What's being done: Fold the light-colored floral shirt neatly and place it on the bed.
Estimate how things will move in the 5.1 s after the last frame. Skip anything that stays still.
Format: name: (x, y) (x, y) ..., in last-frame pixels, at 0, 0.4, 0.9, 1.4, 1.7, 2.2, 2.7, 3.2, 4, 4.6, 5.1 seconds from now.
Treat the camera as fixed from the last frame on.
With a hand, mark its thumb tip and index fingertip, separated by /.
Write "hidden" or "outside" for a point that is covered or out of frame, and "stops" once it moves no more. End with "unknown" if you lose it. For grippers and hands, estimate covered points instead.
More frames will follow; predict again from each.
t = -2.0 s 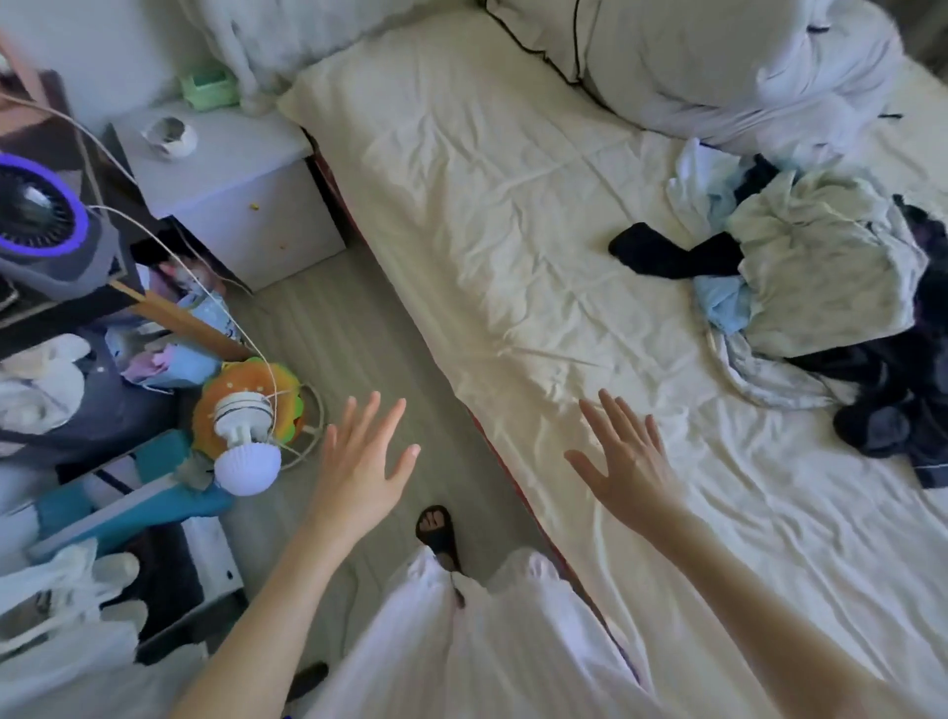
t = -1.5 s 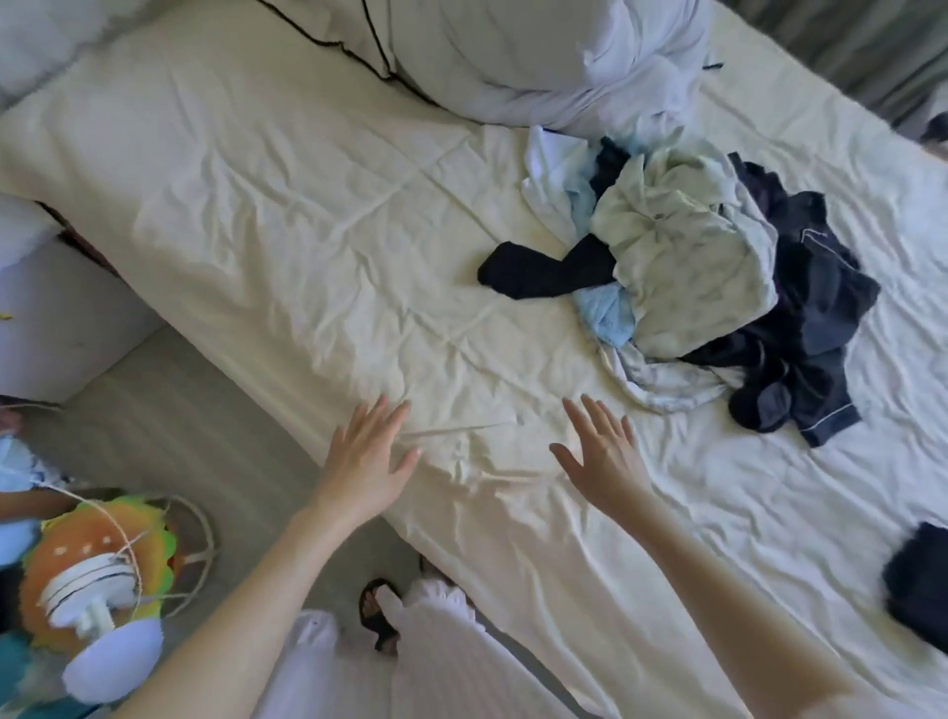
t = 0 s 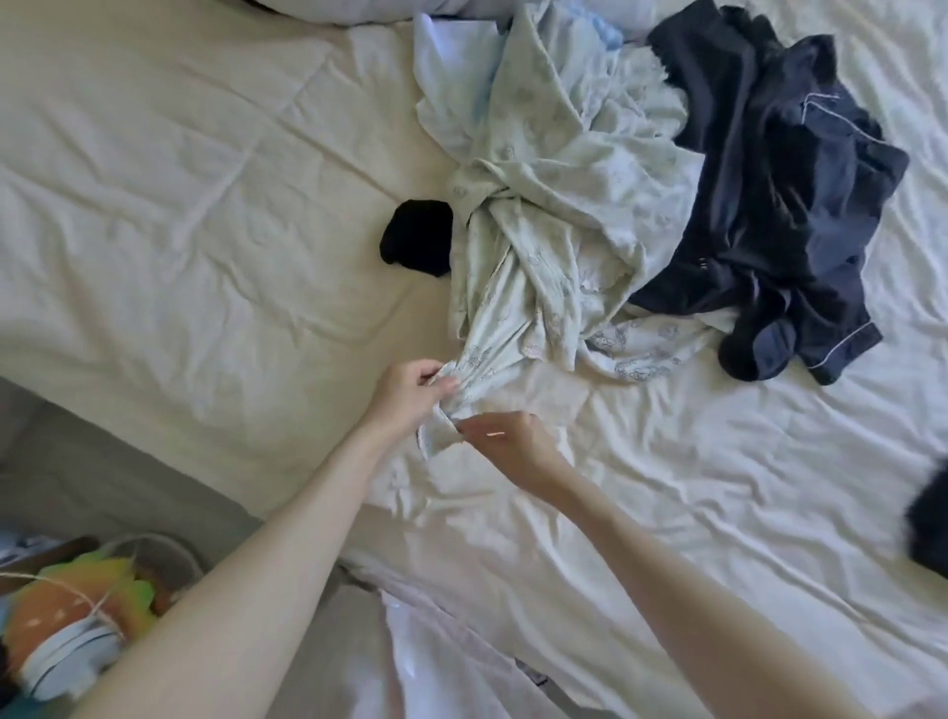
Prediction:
light floral button-up shirt: (563, 208) (489, 341) (501, 331) (505, 355) (499, 365) (500, 371) (349, 311) outside outside outside outside
left hand: (457, 380)/(462, 382) (412, 519)/(415, 513) (453, 434)/(475, 387) (466, 331)/(473, 292) (504, 230)/(483, 189) (415, 181)/(420, 199) outside unknown
right hand: (467, 427)/(457, 428) (515, 383)/(534, 346) (531, 420)/(523, 421) (544, 240)/(575, 243) (558, 241)/(557, 247) (601, 267)/(594, 275) (519, 53)/(540, 48) unknown

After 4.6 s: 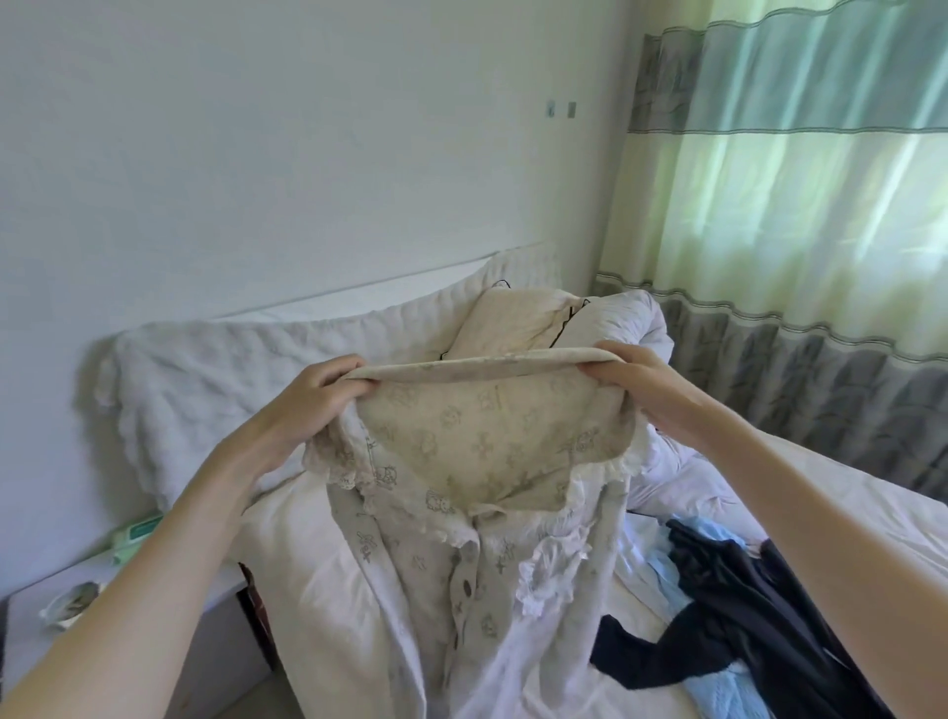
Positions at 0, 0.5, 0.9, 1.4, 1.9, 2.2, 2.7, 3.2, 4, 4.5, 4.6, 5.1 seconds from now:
light floral button-up shirt: (481, 541) (517, 563) (485, 574) (491, 623) outside hidden outside (521, 670) (518, 671) (521, 682) stops
left hand: (374, 384)/(361, 403) (401, 425)/(414, 411) (382, 412)/(383, 387) (394, 471)/(390, 480) outside outside (473, 559)/(443, 563) (467, 537)/(453, 546) (477, 552)/(459, 562) (437, 651)/(421, 637) (423, 654)/(415, 652) (375, 594)/(372, 591)
right hand: (573, 361)/(569, 375) (602, 377)/(571, 371) (580, 405)/(586, 411) (624, 473)/(616, 490) outside outside (673, 545)/(685, 557) (570, 543)/(578, 552) (569, 563)/(573, 562) (504, 657)/(506, 636) (489, 682)/(491, 657) (484, 664)/(492, 653)

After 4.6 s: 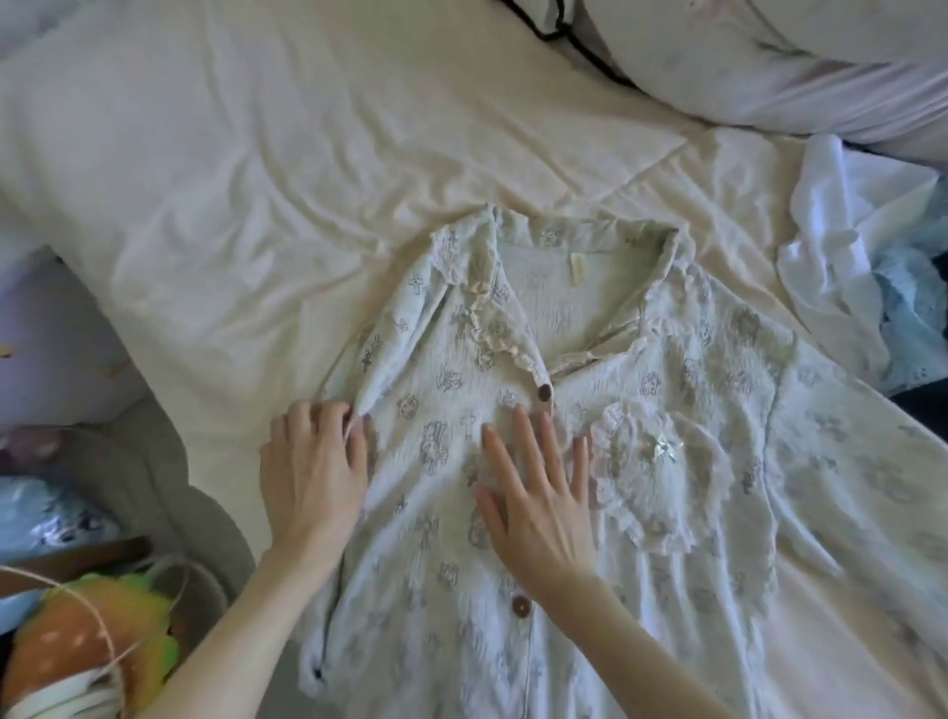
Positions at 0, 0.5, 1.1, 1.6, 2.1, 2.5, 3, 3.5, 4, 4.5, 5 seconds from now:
light floral button-up shirt: (533, 497) (531, 489) (543, 460) (533, 442) (523, 449) (541, 485) (567, 551) (552, 556) (533, 554) (517, 591) (503, 568)
left hand: (353, 428)/(338, 424) (256, 305)/(259, 294) (486, 202)/(480, 200) (483, 192)/(478, 177) (653, 328)/(688, 282) (647, 551)/(675, 498) outside outside (322, 588)/(320, 566) (315, 705)/(306, 704) (235, 611)/(229, 589)
right hand: (482, 482)/(493, 432) (475, 463)/(495, 425) (673, 238)/(671, 231) (683, 229)/(686, 210) (822, 335)/(821, 348) (830, 558)/(843, 543) outside outside outside outside (385, 635)/(414, 559)

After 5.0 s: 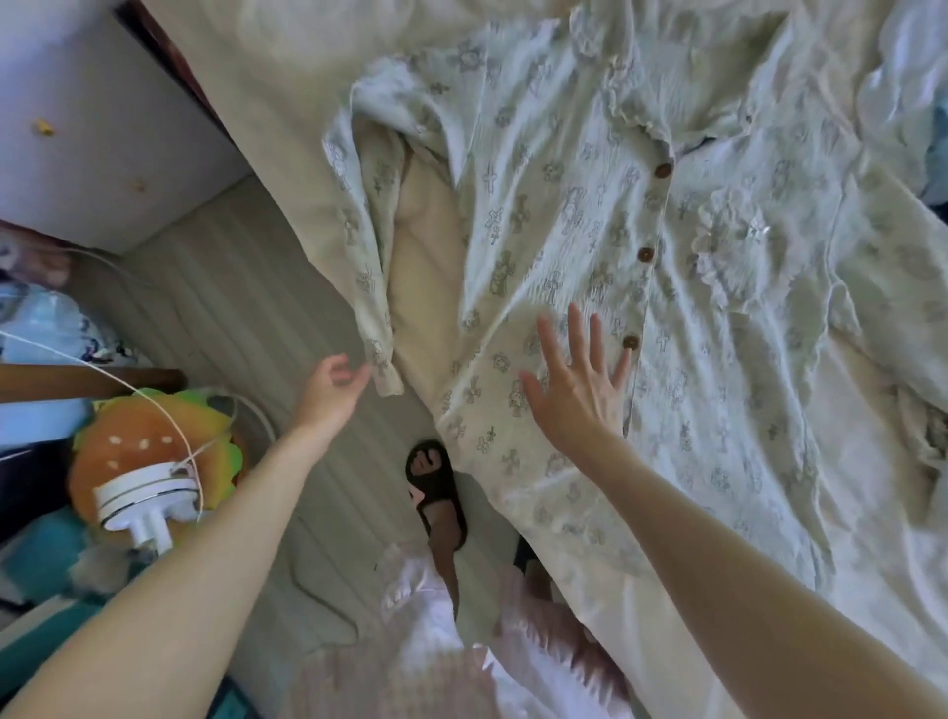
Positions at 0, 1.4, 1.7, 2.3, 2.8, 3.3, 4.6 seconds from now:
light floral button-up shirt: (637, 304) (679, 292) (678, 301) (685, 309) (676, 303) (666, 278) (654, 276)
left hand: (369, 365)/(348, 358) (595, 382)/(584, 357) (635, 415)/(626, 406) (658, 425)/(656, 432) (579, 371)/(585, 360) (516, 216)/(508, 226) (450, 230)/(447, 239)
right hand: (524, 366)/(547, 311) (637, 374)/(643, 390) (709, 381)/(700, 392) (772, 458)/(774, 473) (789, 379)/(791, 369) (608, 63)/(608, 66) (606, 249)/(619, 198)

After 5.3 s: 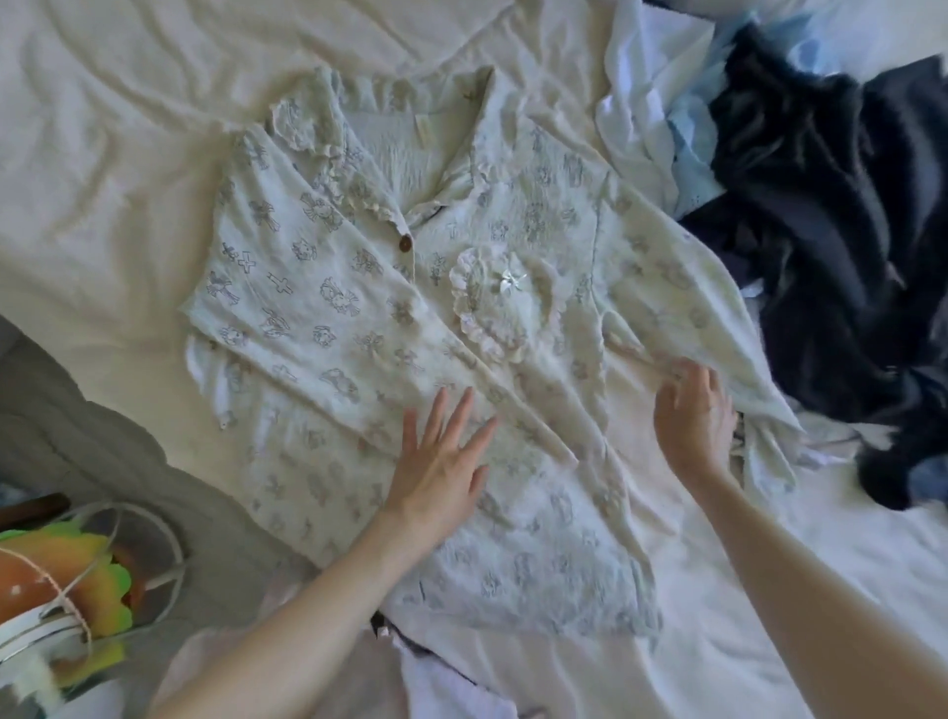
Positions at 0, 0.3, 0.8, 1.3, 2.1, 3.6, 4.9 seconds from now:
light floral button-up shirt: (422, 363) (426, 354) (463, 359) (418, 357) (439, 350) (443, 354) (418, 360)
left hand: (483, 455)/(497, 402) (515, 493)/(525, 446) (561, 404)/(545, 417) (365, 438)/(380, 445) (533, 175)/(533, 184) (319, 406)/(324, 402) (238, 470)/(229, 453)
right hand: (671, 385)/(681, 361) (764, 428)/(789, 419) (563, 511)/(540, 480) (584, 412)/(563, 417) (586, 320)/(578, 320) (452, 426)/(438, 435) (385, 511)/(379, 507)

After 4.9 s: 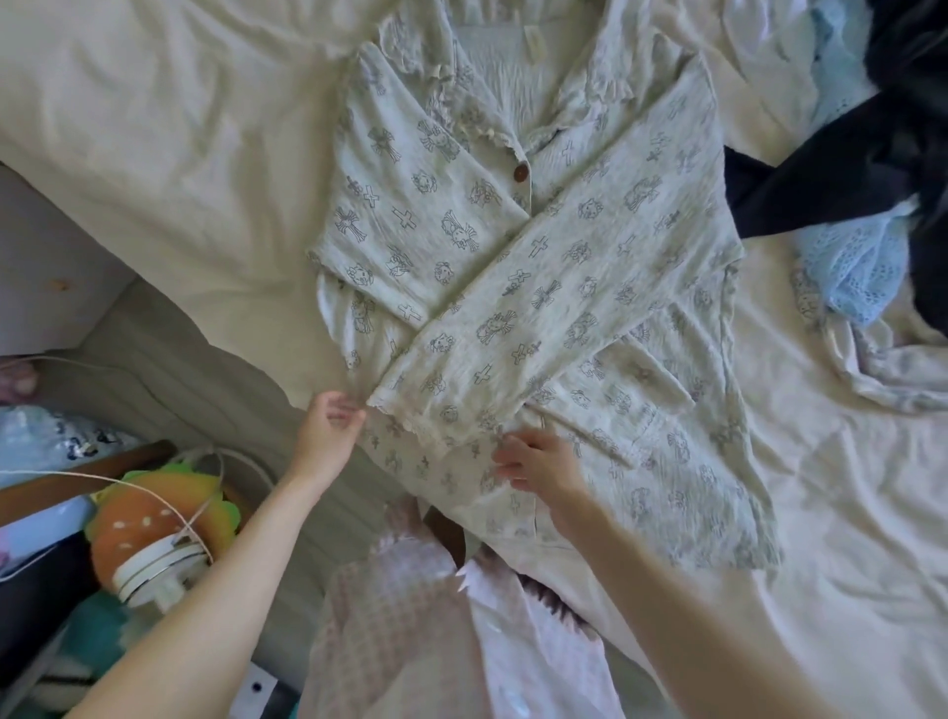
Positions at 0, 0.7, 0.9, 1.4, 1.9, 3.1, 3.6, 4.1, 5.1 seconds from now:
light floral button-up shirt: (533, 297) (530, 314) (539, 329) (568, 393) (604, 484) (559, 244) (547, 223) (531, 222) (658, 195)
left hand: (363, 407)/(349, 393) (411, 510)/(388, 500) (405, 564)/(398, 549) (379, 658)/(380, 642) outside/(388, 713) (301, 98)/(300, 99) (369, 133)/(343, 103) (356, 343)/(362, 349) (557, 218)/(547, 243)
right hand: (507, 446)/(499, 443) (725, 463)/(761, 462) (736, 502)/(746, 519) (786, 608)/(783, 595) (843, 653)/(850, 648) (821, 122)/(821, 112) (761, 149)/(764, 137) (733, 319)/(717, 328) (644, 275)/(610, 280)

